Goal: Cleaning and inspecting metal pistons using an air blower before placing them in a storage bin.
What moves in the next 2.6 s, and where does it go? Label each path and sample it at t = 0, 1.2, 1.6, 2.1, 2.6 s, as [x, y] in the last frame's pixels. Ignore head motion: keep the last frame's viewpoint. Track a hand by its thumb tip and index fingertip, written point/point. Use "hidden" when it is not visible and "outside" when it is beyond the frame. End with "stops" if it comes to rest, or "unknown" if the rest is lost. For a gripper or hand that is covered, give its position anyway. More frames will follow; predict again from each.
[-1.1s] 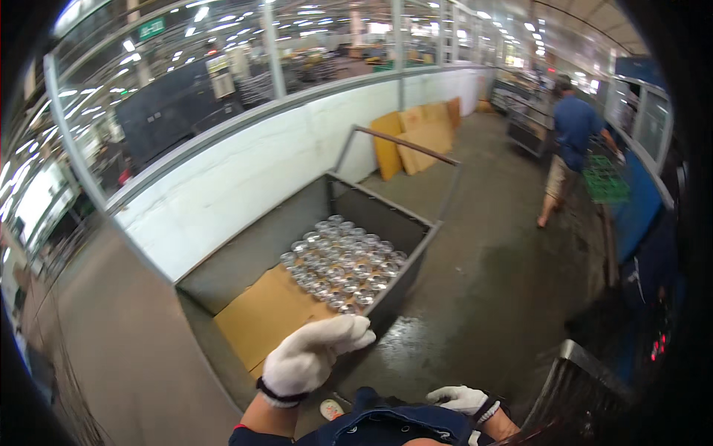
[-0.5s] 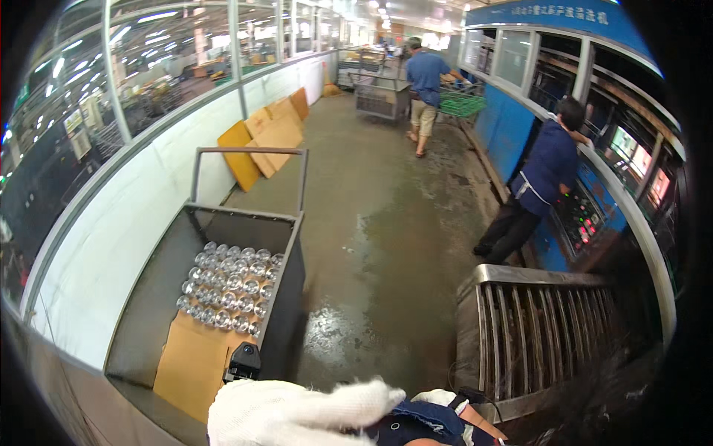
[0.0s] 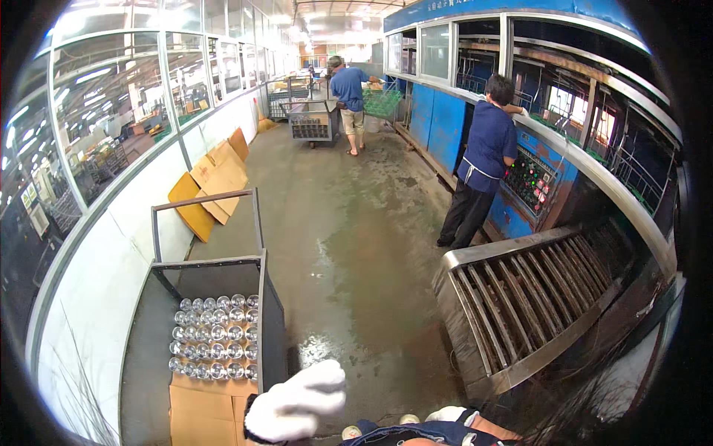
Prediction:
metal air blow gun: hidden [648, 301] [648, 301] [648, 301] [637, 313]
left hand: [327, 414]/[335, 400] [398, 423]/[391, 422] [418, 398]/[410, 398] [457, 380]/[447, 381] [464, 406]/[453, 407]
right hand: [429, 429]/[425, 426] [497, 423]/[504, 412] [531, 387]/[539, 386] [619, 323]/[618, 329] [638, 320]/[633, 323]

